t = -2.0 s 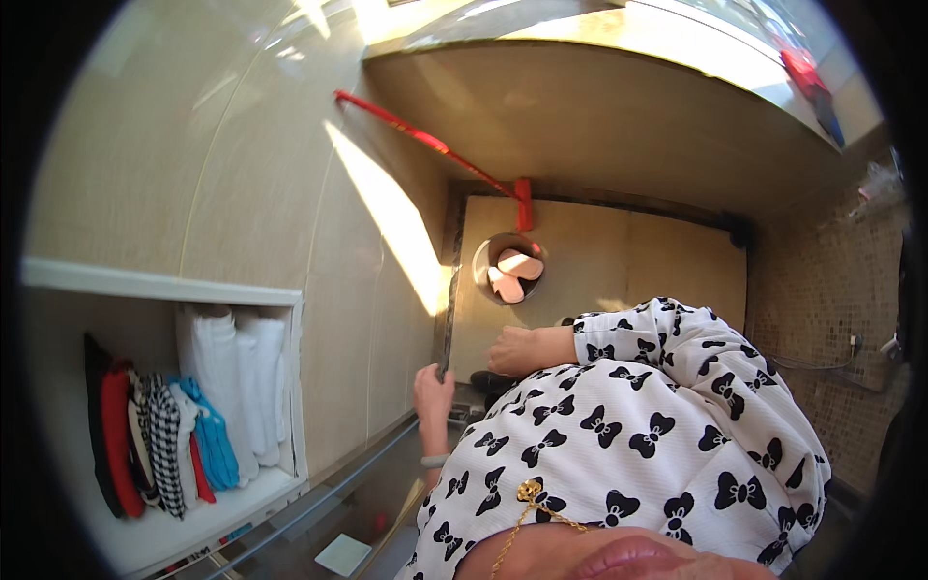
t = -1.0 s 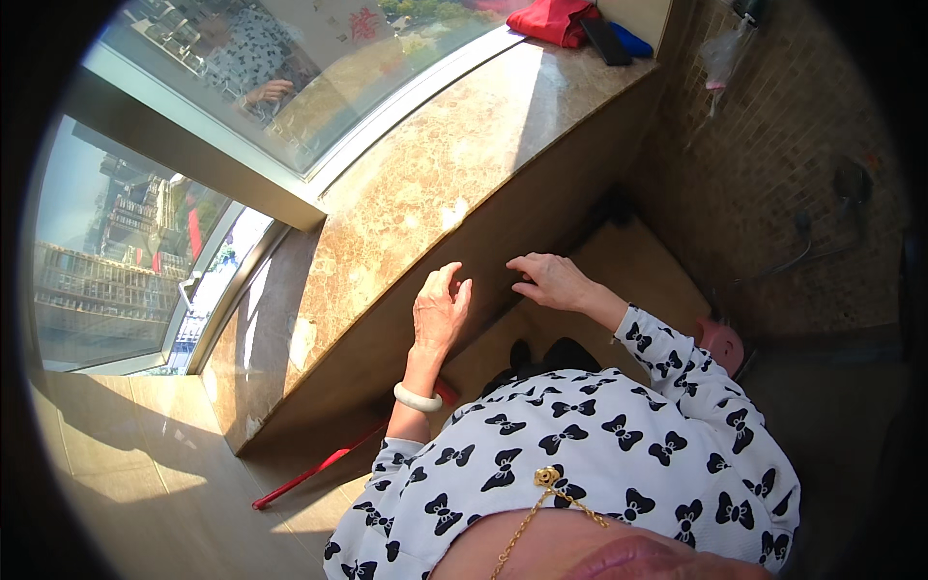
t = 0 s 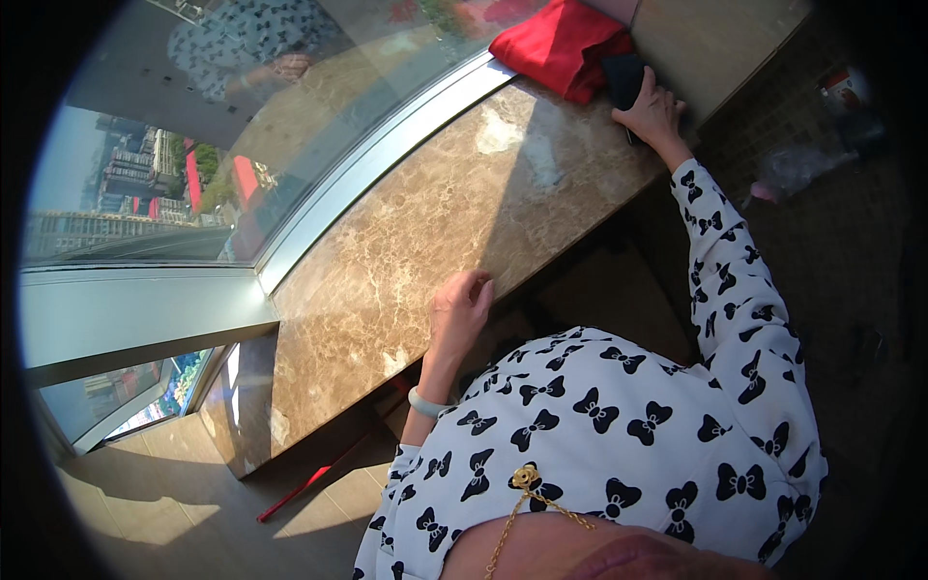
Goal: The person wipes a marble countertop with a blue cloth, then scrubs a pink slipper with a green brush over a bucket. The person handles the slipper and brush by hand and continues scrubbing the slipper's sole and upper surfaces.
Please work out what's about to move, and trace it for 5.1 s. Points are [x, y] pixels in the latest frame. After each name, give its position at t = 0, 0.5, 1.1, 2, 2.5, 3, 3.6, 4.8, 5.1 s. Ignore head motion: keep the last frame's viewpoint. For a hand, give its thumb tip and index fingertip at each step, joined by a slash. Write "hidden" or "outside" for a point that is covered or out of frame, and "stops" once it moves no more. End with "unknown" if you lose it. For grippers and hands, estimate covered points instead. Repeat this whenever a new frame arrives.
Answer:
blue cloth: [638, 90] [583, 159] [516, 261] [472, 166] [513, 121] [614, 108] [592, 112] [391, 233] [336, 261]
black smartphone: [625, 84] [593, 128] [574, 269] hidden hidden hidden [686, 153] [537, 141] [537, 141]
left hand: [490, 284]/[484, 275] [547, 236]/[538, 215] [515, 261]/[514, 234] [532, 201]/[524, 165] [560, 156]/[566, 129] [646, 148]/[650, 123] [616, 156]/[620, 126] [450, 251]/[413, 231] [413, 287]/[383, 266]
right hand: [615, 112]/[645, 69] [579, 152]/[612, 99] [597, 295]/[568, 258] [620, 351]/[614, 327] [654, 382]/[637, 355] [640, 288]/[639, 252] [670, 210]/[685, 153] [462, 246]/[429, 218] [391, 233]/[359, 235]

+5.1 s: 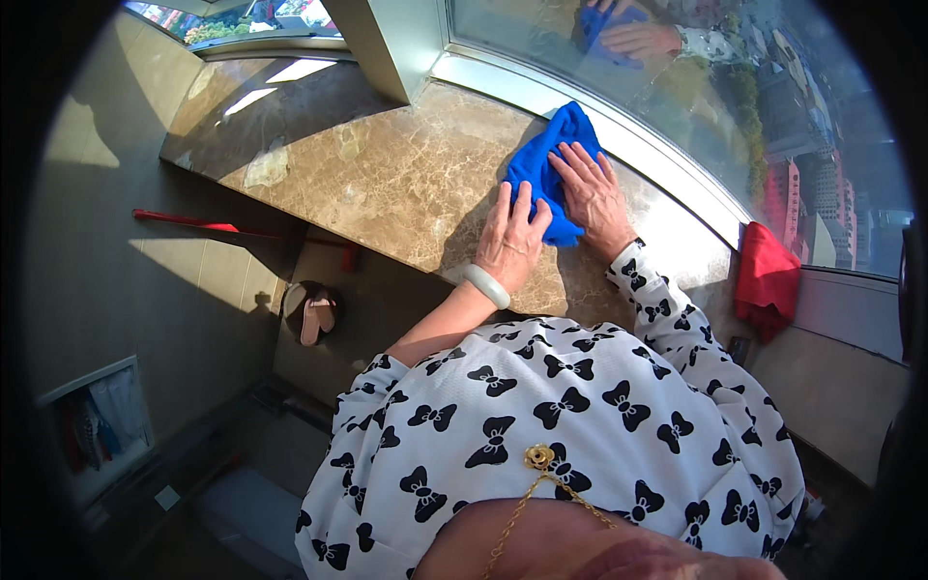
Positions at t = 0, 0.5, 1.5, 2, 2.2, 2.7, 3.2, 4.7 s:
blue cloth: [552, 170] [444, 110] [523, 181] [454, 196] [356, 132] [361, 104] [310, 137] [237, 46]
left hand: [532, 236]/[542, 201] [464, 194]/[435, 154] [499, 277]/[495, 254] [378, 238]/[364, 208] [351, 210]/[334, 182] [355, 205]/[325, 172] [303, 201]/[304, 186] [247, 128]/[233, 109]
right hand: [569, 187]/[552, 154] [429, 131]/[444, 85] [502, 240]/[500, 188] [459, 264]/[439, 221] [351, 182]/[343, 143] [349, 143]/[353, 104] [326, 168]/[305, 151] [242, 59]/[226, 46]

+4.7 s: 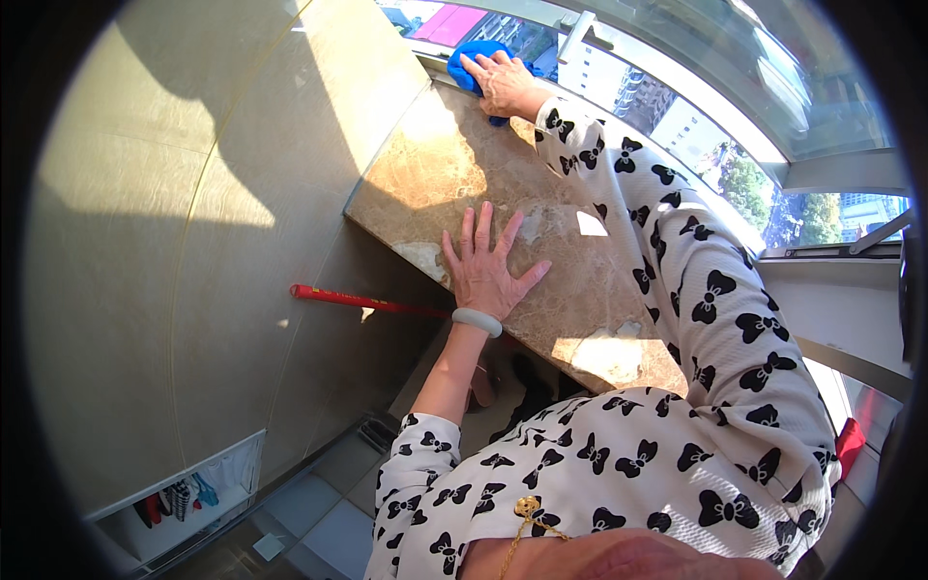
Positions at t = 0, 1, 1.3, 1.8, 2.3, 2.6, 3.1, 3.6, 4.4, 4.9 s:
blue cloth: [483, 70] [641, 55] [771, 136] [590, 23] [574, 11] [603, 26] [470, 10] [409, 37] [499, 65] [449, 110]
right hand: [488, 96]/[464, 59] [646, 65]/[641, 47] [755, 146]/[765, 137] [556, 21]/[560, 11] [572, 26]/[561, 8] [539, 27]/[538, 22] [447, 29]/[433, 15] [382, 59]/[365, 54] [506, 83]/[495, 77] [431, 135]/[435, 115]

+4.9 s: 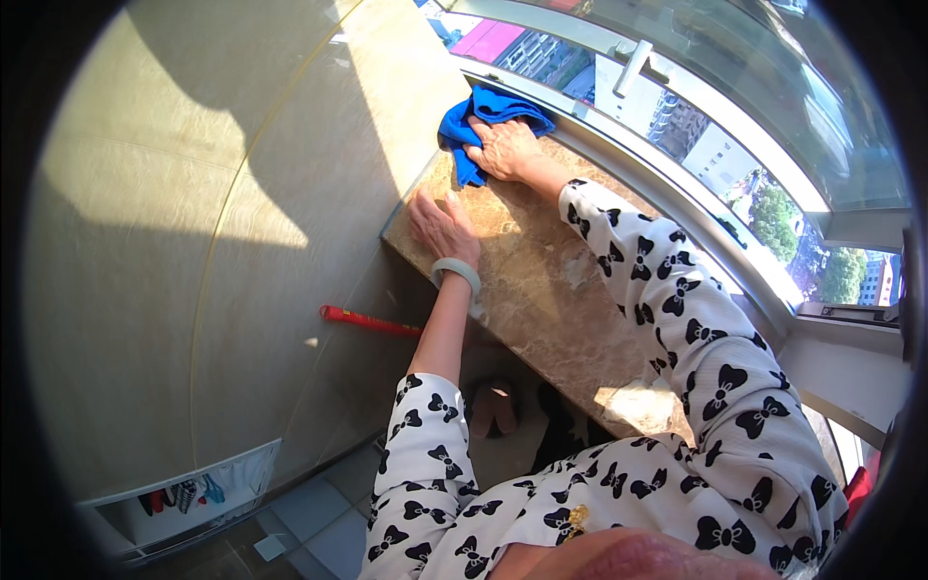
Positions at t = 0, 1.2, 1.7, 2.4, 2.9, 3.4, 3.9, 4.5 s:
blue cloth: [489, 128] [517, 140] [709, 297] [678, 307] [578, 177] [564, 165] [518, 316] [528, 267]
left hand: [453, 195]/[423, 186] [572, 279]/[553, 233] [560, 286]/[538, 249] [519, 278]/[504, 248] [516, 275]/[501, 246] [527, 291]/[489, 265] [532, 385]/[521, 364] [569, 364]/[542, 338]
right hand: [467, 152]/[473, 130] [521, 149]/[506, 136] [688, 331]/[701, 280] [673, 338]/[667, 304] [568, 208]/[560, 170] [558, 200]/[542, 161] [532, 348]/[504, 332] [528, 302]/[501, 273]

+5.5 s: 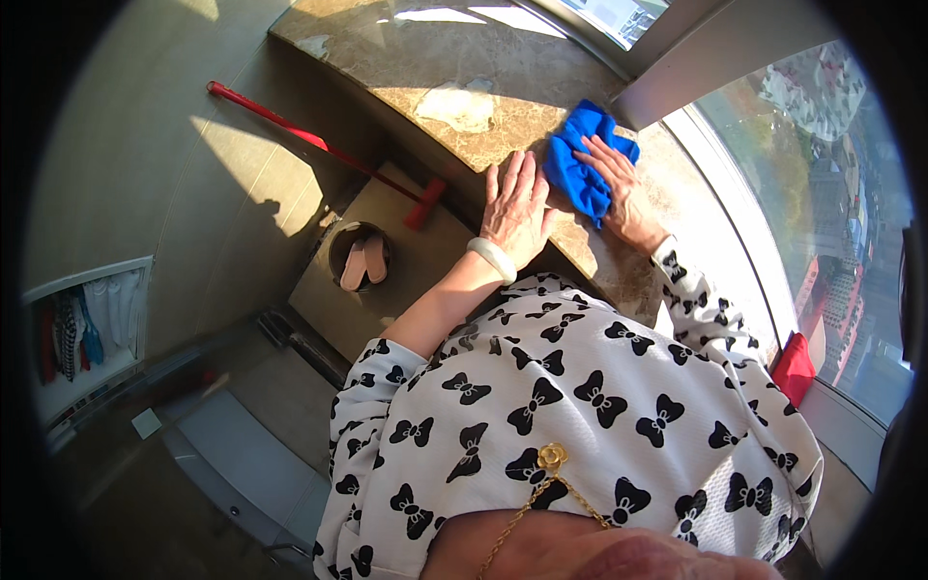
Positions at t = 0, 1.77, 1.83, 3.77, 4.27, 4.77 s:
blue cloth: [587, 159] [434, 66] [441, 61] hidden hidden outside
left hand: [551, 213]/[540, 172] [481, 196]/[468, 170] [472, 190]/[459, 164] [466, 237]/[460, 230] [438, 261]/[428, 255] [591, 298]/[584, 288]
right hand: [596, 193]/[581, 155] [445, 97]/[417, 80] [450, 87]/[427, 66] unknown

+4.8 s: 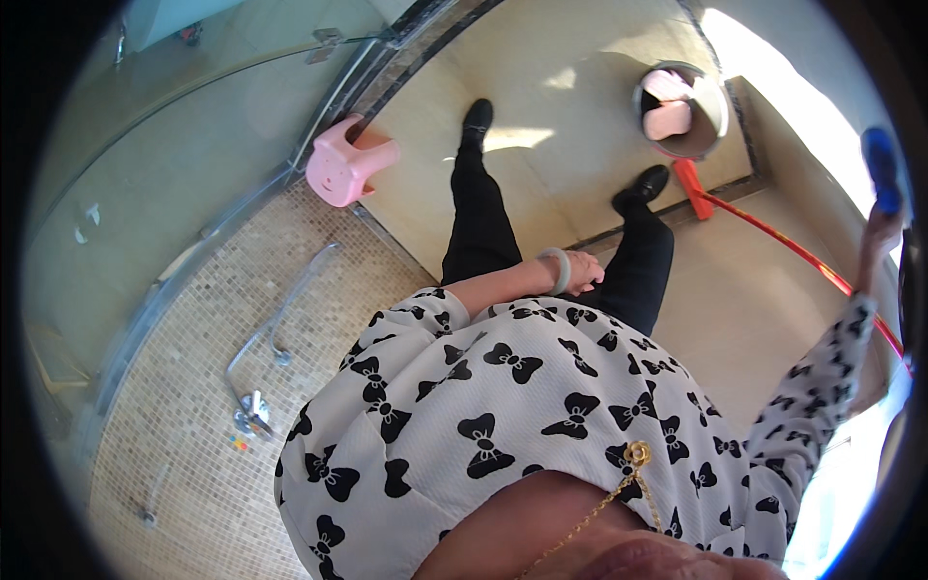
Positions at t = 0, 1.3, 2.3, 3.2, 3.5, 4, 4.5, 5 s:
blue cloth: [882, 168] [660, 219] [775, 261] [732, 246] [749, 284] [733, 271] [738, 312] [738, 312]
pink plastic stool: [348, 161] [406, 224] [615, 279] stops
gray bucket: [680, 112] [680, 112] [680, 112] [720, 219] [727, 235] stops
pink slipper: [668, 120] [668, 120] [668, 120] [685, 202] [687, 189] [704, 183] [737, 165] [779, 273]
pink slipper: [666, 86] [666, 86] [666, 86] [715, 197] [728, 229] stops
green scrub brush: hidden hidden hidden hidden hidden hidden [694, 179] [712, 186]
left hand: [589, 285]/[593, 274] [429, 259]/[423, 250] [747, 128]/[744, 101] [657, 126]/[670, 84] [645, 172]/[666, 136] [677, 153]/[659, 131] [729, 121]/[699, 110] [761, 185]/[736, 190]
right hand: [859, 206]/[860, 199] [678, 218]/[667, 211] [774, 242]/[769, 240] [708, 189]/[713, 180] [739, 233]/[745, 221] [721, 240]/[732, 240] [748, 198]/[753, 191] [677, 182]/[685, 178]

